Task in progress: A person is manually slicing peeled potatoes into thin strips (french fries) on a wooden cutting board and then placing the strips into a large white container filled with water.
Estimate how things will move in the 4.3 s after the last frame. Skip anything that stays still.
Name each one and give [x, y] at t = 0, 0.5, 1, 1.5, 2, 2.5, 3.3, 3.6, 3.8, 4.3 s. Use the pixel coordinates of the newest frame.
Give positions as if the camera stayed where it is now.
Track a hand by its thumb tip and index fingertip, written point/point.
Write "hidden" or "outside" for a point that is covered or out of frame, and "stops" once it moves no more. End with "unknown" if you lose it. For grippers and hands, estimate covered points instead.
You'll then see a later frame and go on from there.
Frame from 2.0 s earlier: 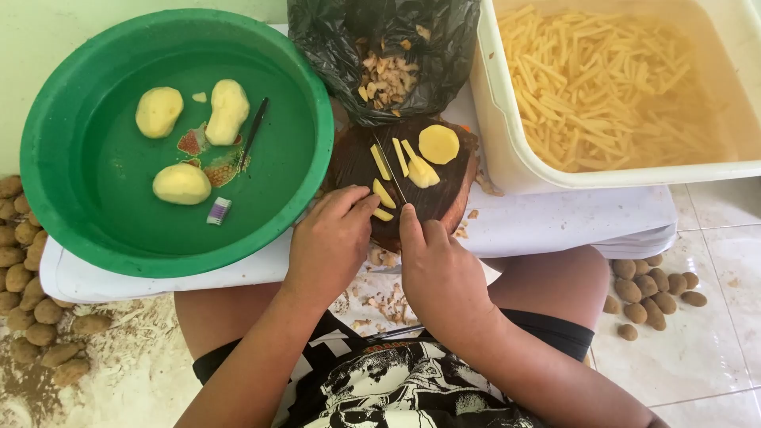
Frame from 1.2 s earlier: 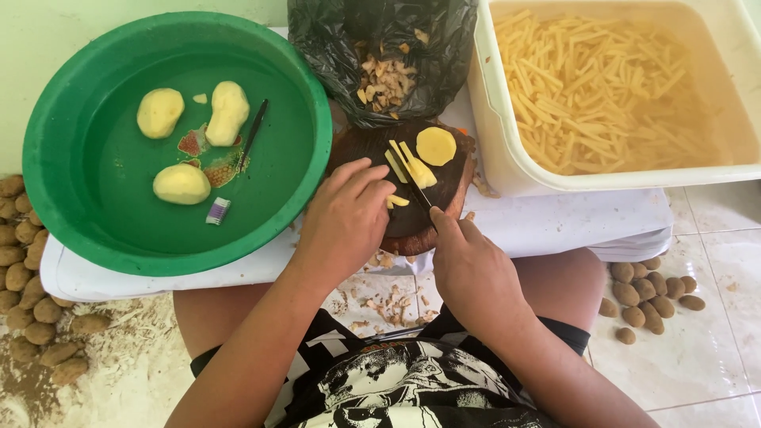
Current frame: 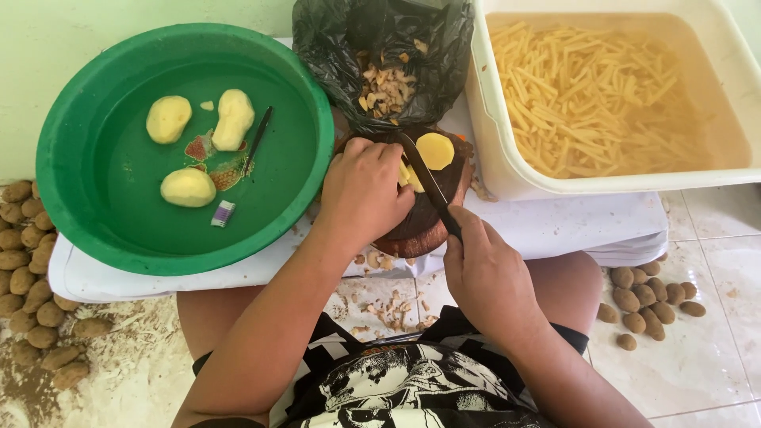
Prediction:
black-handled kitchen knife: [434, 194] [448, 191] [456, 184] [465, 133] [465, 121] [420, 116] [422, 213] [414, 219] stops
small bunch of potato strips: [405, 175] [404, 166] [407, 166] [424, 174] [421, 176] [403, 164] stops
left hand: [401, 187]/[396, 157] [398, 174]/[405, 164] [404, 162]/[414, 145] [426, 190]/[414, 159] [410, 166]/[419, 146] [402, 211]/[391, 186] [388, 215]/[377, 187] stops
right hand: [456, 240]/[453, 208] [469, 233]/[469, 203] [480, 233]/[480, 202] [444, 205]/[448, 189] [446, 190]/[445, 179] [433, 168]/[425, 162] [449, 266]/[443, 230] [439, 268]/[437, 231] [434, 275]/[435, 230] [436, 276]/[433, 232]

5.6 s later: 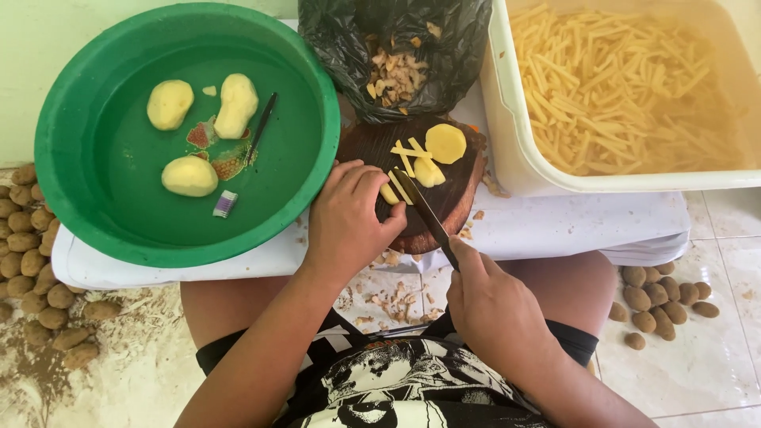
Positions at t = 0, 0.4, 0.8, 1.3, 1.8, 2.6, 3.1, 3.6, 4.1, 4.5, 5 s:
black-handled kitchen knife: [433, 222] [424, 207] [430, 186] [435, 185] [438, 196] [427, 215] [426, 222] [427, 219] [418, 227] [417, 230] [430, 225]
left hand: [393, 204]/[384, 183] [398, 202]/[391, 180] [405, 197]/[392, 178] [408, 195]/[405, 158] [410, 201]/[401, 147] [389, 200]/[384, 185] [386, 200]/[383, 187] [386, 206]/[381, 187] [386, 211]/[384, 192] [383, 209]/[380, 197] [382, 204]/[388, 173]
right hand: [460, 281]/[461, 240] [451, 255]/[443, 220] [463, 239]/[445, 198] [472, 240]/[450, 199] [475, 246]/[456, 209] [456, 266]/[455, 228] [453, 273]/[444, 233] [452, 266]/[453, 234] [443, 273]/[442, 238] [442, 284]/[440, 240] [470, 283]/[452, 244]

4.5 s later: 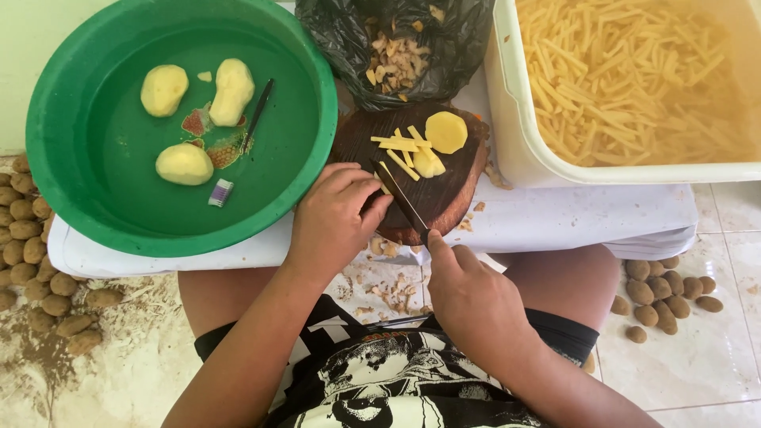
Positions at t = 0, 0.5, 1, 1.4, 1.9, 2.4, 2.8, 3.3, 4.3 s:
black-handled kitchen knife: [416, 220] [430, 215] [444, 204] [420, 214] [415, 211] [412, 217] [425, 223] [441, 209] [479, 178]
small bunch of potato strips: [402, 149] [402, 149] [402, 149] [402, 149] [402, 149] [402, 149] [402, 149] [402, 149] [406, 170]
left hand: [382, 198]/[379, 186] [380, 192]/[386, 161] [376, 199]/[385, 184] [365, 206]/[373, 195] [379, 201]/[372, 178] [378, 199]/[372, 181] [380, 194]/[371, 178] [389, 201]/[409, 172] [387, 163]/[421, 140]
right hand: [441, 274]/[440, 230] [469, 273]/[452, 234] [476, 256]/[466, 223] [446, 264]/[445, 224] [445, 262]/[441, 224] [440, 271]/[432, 226] [464, 273]/[456, 240] [478, 257]/[464, 226] [524, 243]/[527, 215]

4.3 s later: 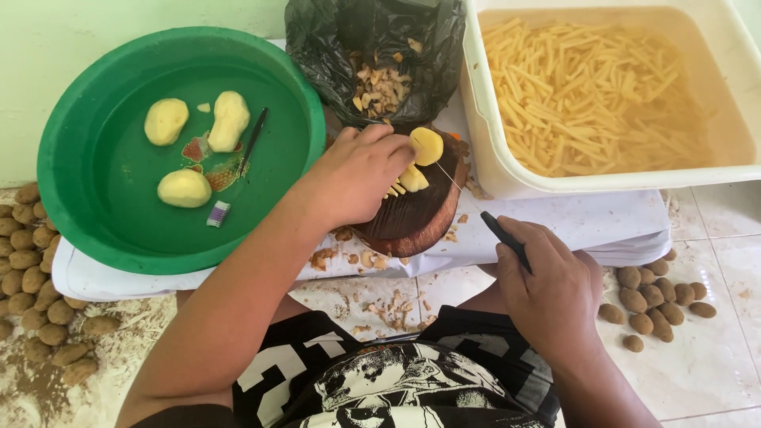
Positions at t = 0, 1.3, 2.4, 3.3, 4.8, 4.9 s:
black-handled kitchen knife: [461, 190] [453, 189] [433, 186] [410, 192] stops
small bunch of potato strips: [394, 184] [398, 186] [394, 199] [569, 98] hidden hidden
large heap of potato strips: [583, 95] [583, 95] [583, 95] [583, 95] [573, 114] [585, 97]
left hand: [377, 179]/[409, 157] [382, 177]/[384, 172] [373, 203]/[377, 186] [548, 123]/[543, 108] [573, 121]/[577, 47] [577, 93]/[593, 36]
right hand: [507, 250]/[508, 224] [489, 231]/[486, 209] [458, 221]/[457, 198] [617, 153]/[627, 134] [574, 125]/[578, 69] [606, 109]/[600, 51]

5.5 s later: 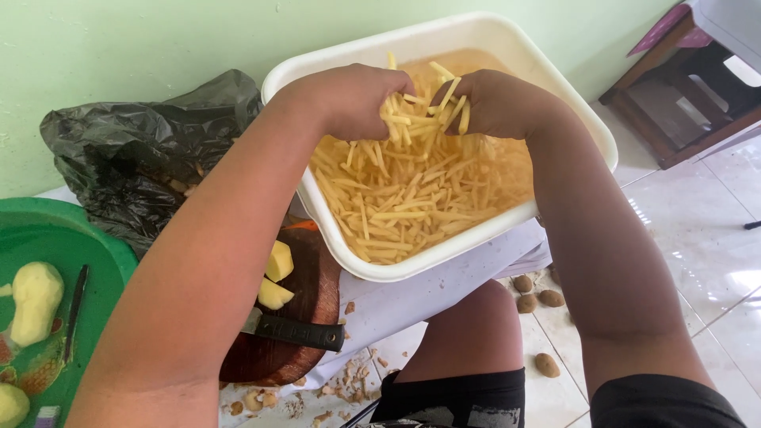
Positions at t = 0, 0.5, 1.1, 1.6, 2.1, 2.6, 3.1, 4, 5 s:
large heap of potato strips: [416, 143] [430, 152] [418, 154] [428, 151] [424, 137] [414, 149] [424, 155] [428, 159] [438, 133]
left hand: [371, 132]/[405, 100] [391, 250]/[409, 170] [389, 208]/[404, 125] [393, 152]/[416, 106] [429, 216]/[417, 218] [420, 264]/[409, 271] [453, 273]/[443, 278] [432, 110]/[394, 77] [414, 101]/[439, 70]
right hand: [459, 136]/[438, 115] [468, 104]/[469, 72] [435, 173]/[439, 122] [457, 153]/[451, 125] [455, 148]/[457, 117] [449, 145]/[464, 116] [462, 146]/[480, 124] [440, 94]/[448, 77] [476, 120]/[455, 88]

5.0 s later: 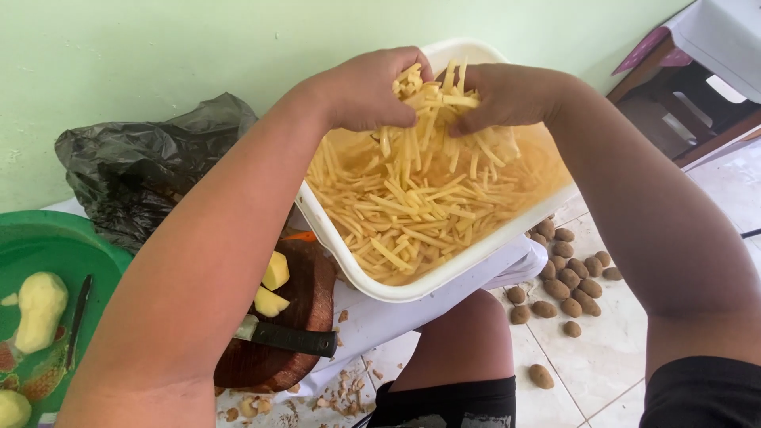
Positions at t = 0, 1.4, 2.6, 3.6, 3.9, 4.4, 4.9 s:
potato end wedge: [270, 303] [270, 303] [270, 303] [270, 303] [270, 303] [270, 303] [249, 335]
large heap of potato strips: [426, 149] [419, 196] [435, 162] [441, 172] [424, 177] stops
left hand: [400, 120]/[424, 89] [398, 270]/[403, 217] [425, 130]/[412, 121] [406, 165]/[418, 155] [404, 160]/[406, 150] [390, 156]/[415, 142] [273, 311]/[250, 293]
right hand: [462, 136]/[442, 105] [446, 258]/[415, 182] [485, 131]/[466, 110] [469, 147]/[462, 135] [449, 178]/[454, 111] [474, 159]/[447, 127] [358, 330]/[339, 316]

